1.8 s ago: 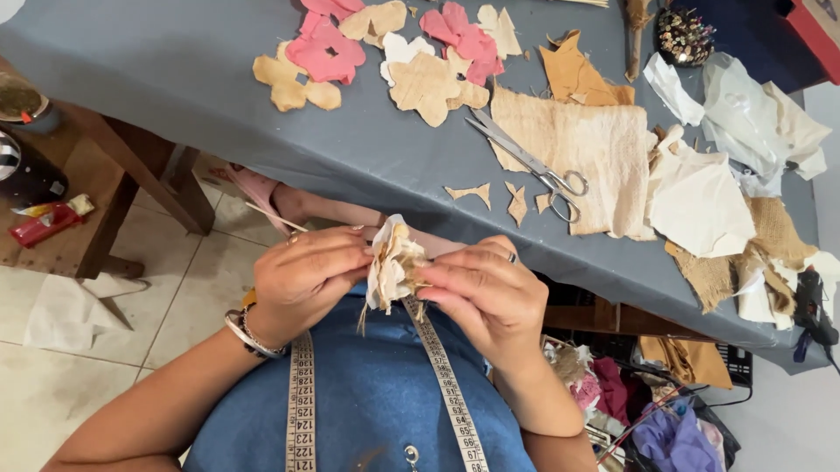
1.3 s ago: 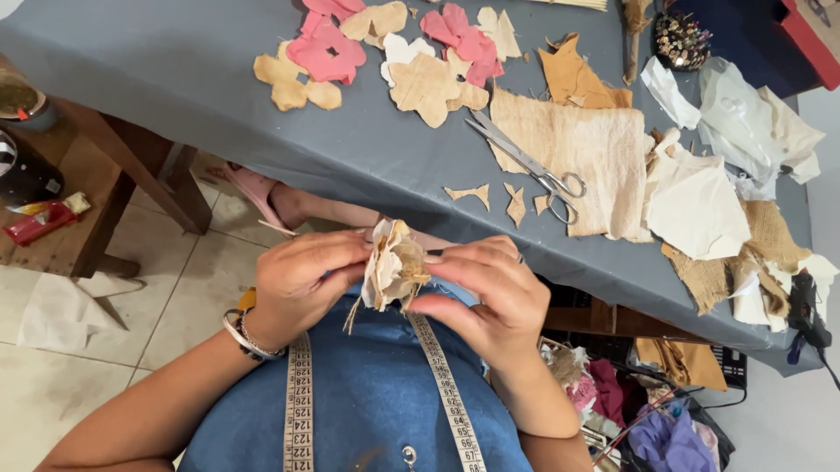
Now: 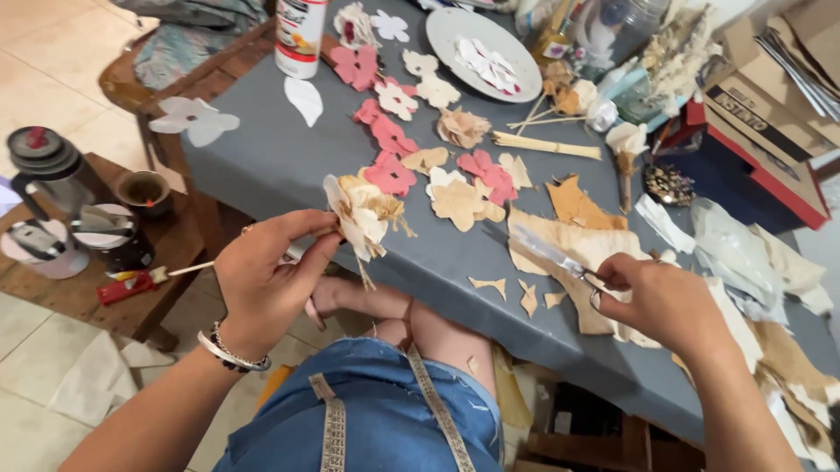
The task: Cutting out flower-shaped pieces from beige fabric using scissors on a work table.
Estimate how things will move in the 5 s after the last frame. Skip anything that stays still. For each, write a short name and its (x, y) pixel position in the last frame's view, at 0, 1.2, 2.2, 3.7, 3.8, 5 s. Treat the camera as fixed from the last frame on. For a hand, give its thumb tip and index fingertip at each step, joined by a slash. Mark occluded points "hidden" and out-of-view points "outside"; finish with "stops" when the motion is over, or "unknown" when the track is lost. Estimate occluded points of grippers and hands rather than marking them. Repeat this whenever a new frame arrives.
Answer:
layered fabric flower on a wooden stick: (362, 212) (457, 239) (385, 291) (620, 83) (638, 53) hidden
metal scissors: (572, 267) (526, 279) (470, 365) (554, 263) stops
left hand: (335, 234)/(327, 220) (432, 260)/(429, 249) (369, 291)/(378, 280) (486, 260)/(496, 193) (460, 232)/(468, 208) (128, 284)/(124, 270)
right hand: (604, 301)/(606, 282) (504, 310)/(546, 305) (475, 420)/(483, 411) (578, 195)/(562, 193) (602, 119)/(588, 122) unknown

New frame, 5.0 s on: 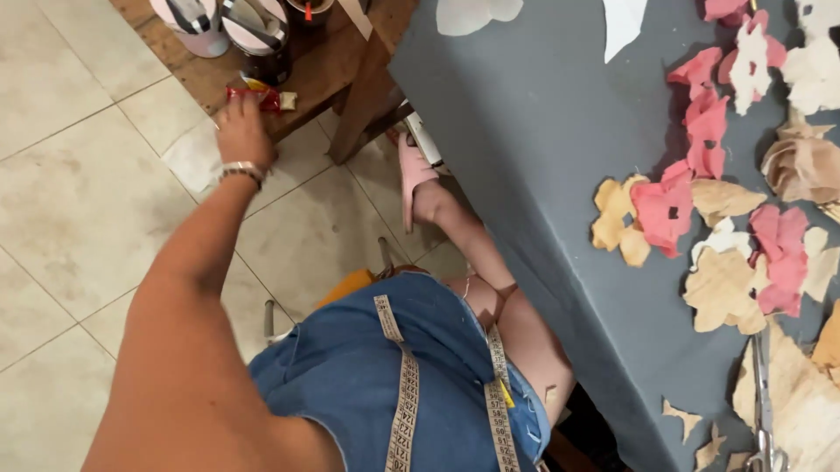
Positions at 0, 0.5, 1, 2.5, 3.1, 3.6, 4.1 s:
red snack packet: (260, 100) (272, 126) outside outside outside outside (452, 327)
left hand: (255, 119)/(257, 100) (273, 126)/(257, 123) (505, 423)/(538, 408) outside outside outside (422, 317)/(435, 316)

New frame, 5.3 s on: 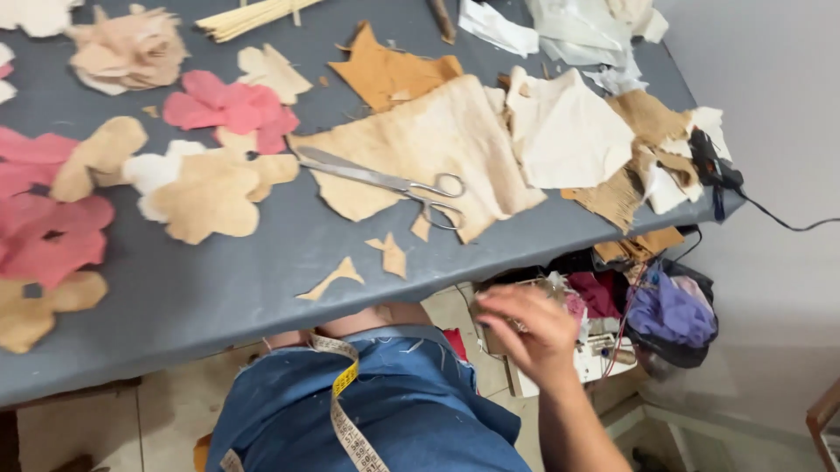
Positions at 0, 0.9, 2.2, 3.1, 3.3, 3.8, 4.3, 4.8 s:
metal scissors: (394, 184) (427, 158) (491, 273) (471, 282) (471, 295) (472, 316) (523, 137) (491, 79)
beige flower-shaped fabric cutout: (210, 195) (215, 176) (164, 126) (153, 176) (152, 176) (92, 113) (362, 168) (405, 125)
left hand: (37, 436)/(52, 424) (244, 237)/(219, 176) (107, 132)/(139, 108) (157, 219)/(171, 208) (120, 196)/(121, 183) (18, 133)/outside (312, 146)/(277, 211) (337, 161)/(316, 114)
right hand: (482, 318)/(482, 306) (466, 175)/(465, 153) (573, 283)/(508, 348) (545, 305)/(488, 357) (545, 322)/(492, 374) (539, 342)/(491, 389) (445, 228)/(421, 164) (437, 127)/(452, 141)

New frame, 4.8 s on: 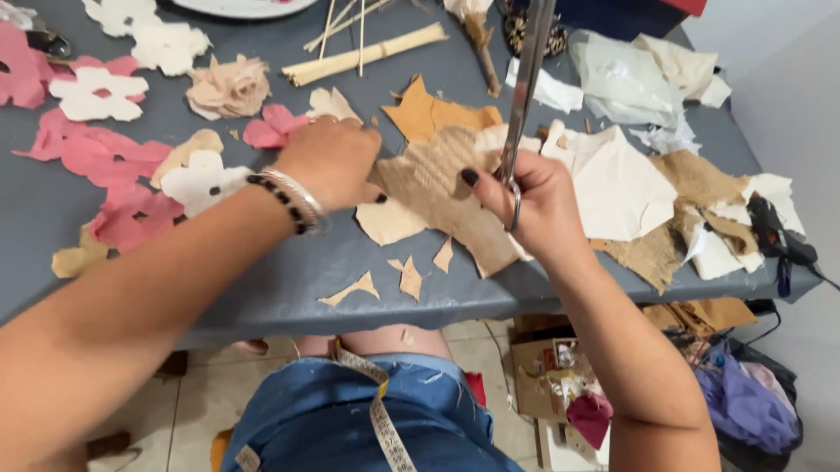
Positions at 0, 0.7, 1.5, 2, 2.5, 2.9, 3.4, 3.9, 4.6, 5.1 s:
metal scissors: (514, 138) (432, 139) (406, 137) (421, 141) (542, 223) (437, 317) (420, 323) (415, 329) (412, 324) (410, 316)
beige flower-shaped fabric cutout: (433, 170) (396, 184) (386, 169) (388, 174) (393, 178) (397, 198) (377, 252) (367, 255) (365, 262) (353, 274)
large beige fabric sheet: (459, 203) (479, 175) (499, 161) (500, 163) (483, 181) (497, 203) (476, 229) (463, 228) (464, 237) (455, 247)
left hand: (377, 197)/(365, 155) (372, 174)/(383, 153) (372, 164)/(356, 186) (385, 171)/(391, 163) (358, 173)/(397, 157) (398, 214)/(408, 171) (374, 284)/(370, 239) (363, 287)/(357, 244) (356, 298)/(356, 253) (346, 307)/(352, 261)
right hand: (461, 175)/(474, 188) (409, 188)/(423, 202) (404, 175)/(414, 175) (414, 169)/(423, 159) (514, 234)/(494, 286) (453, 364)/(432, 396) (439, 368)/(408, 388) (420, 377)/(414, 397) (424, 372)/(415, 394) (409, 366)/(416, 383)

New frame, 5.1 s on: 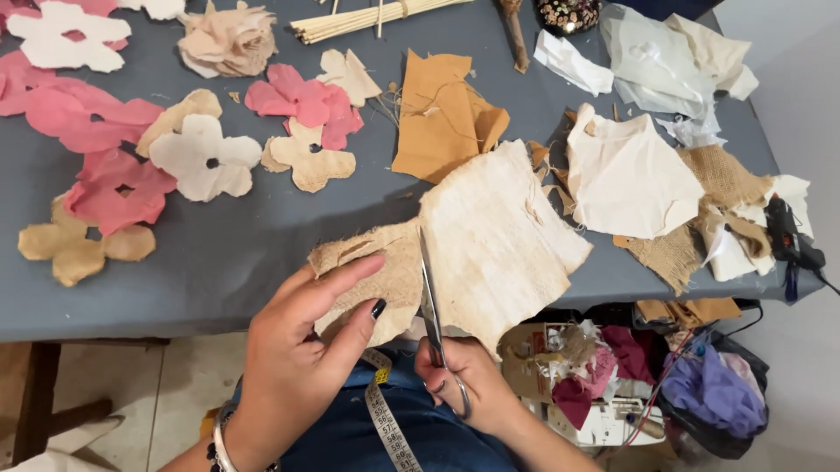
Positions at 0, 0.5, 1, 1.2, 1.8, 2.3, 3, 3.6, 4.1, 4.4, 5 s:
metal scissors: (432, 315) (417, 297) (449, 366) (553, 373) (561, 376) (568, 381) (569, 380) (575, 385) (577, 387) (589, 387) (576, 383)
beige flower-shaped fabric cutout: (378, 271) (364, 287) (324, 333) (386, 380) (452, 389) (448, 391) (447, 390) (441, 413) (450, 392) (467, 371) (465, 369)
small beige fabric square: hidden (356, 294) (318, 342) (374, 383) (448, 384) (447, 375) (439, 384) (431, 417) (440, 392) (456, 372) (452, 372)
left hand: (370, 308)/(377, 257) (354, 319)/(370, 271) (307, 373)/(326, 323) (359, 415)/(378, 393) (397, 411)/(420, 386) (408, 407)/(410, 377) (406, 404)/(402, 405) (419, 442)/(458, 433) (414, 430)/(442, 404) outside outside
right hand: (434, 372)/(434, 384) (416, 346)/(421, 370) (447, 418)/(419, 439) (528, 437)/(460, 374) (475, 384)/(483, 363) (476, 390)/(490, 363) (480, 388)/(485, 353) (475, 401)/(482, 371) (481, 397)/(488, 362) (499, 387)/(513, 356) (484, 386)/(506, 352)

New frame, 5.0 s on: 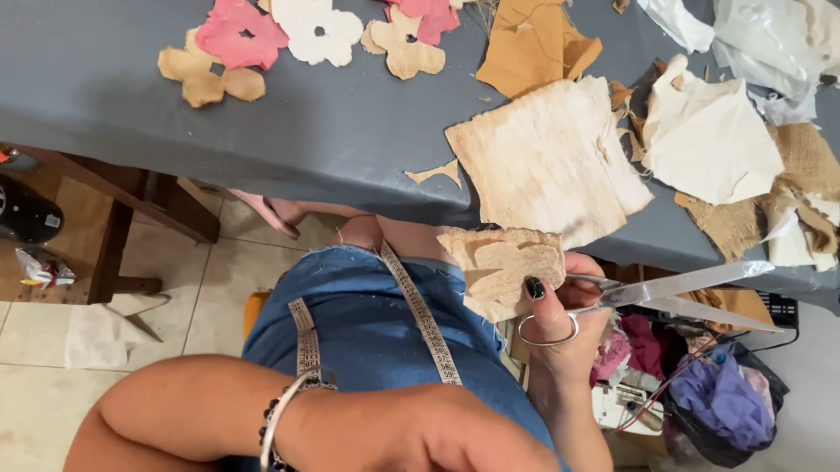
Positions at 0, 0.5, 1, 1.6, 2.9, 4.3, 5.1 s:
metal scissors: (621, 295) (620, 293) (609, 282) (614, 283) (498, 291) (503, 280) (536, 285)
beige flower-shaped fabric cutout: (514, 269) (493, 281) (498, 260) (499, 267) (481, 224) (493, 206) (523, 247)
small beige fabric square: (501, 269) (491, 295) (500, 262) (502, 264) (486, 220) (498, 207) (522, 235)
left hand: (513, 469)/(562, 462) (489, 300)/(520, 209) (486, 259)/(505, 221) (495, 273)/(521, 203) (500, 258)/(512, 239) (481, 246)/(508, 222) (509, 358)/(523, 242)
right hand: (531, 283)/(556, 262) (525, 301)/(531, 279) (518, 282)/(534, 262) (525, 282)/(534, 263) (495, 360)/(464, 333) (485, 348)/(485, 338) (535, 349)/(504, 335)

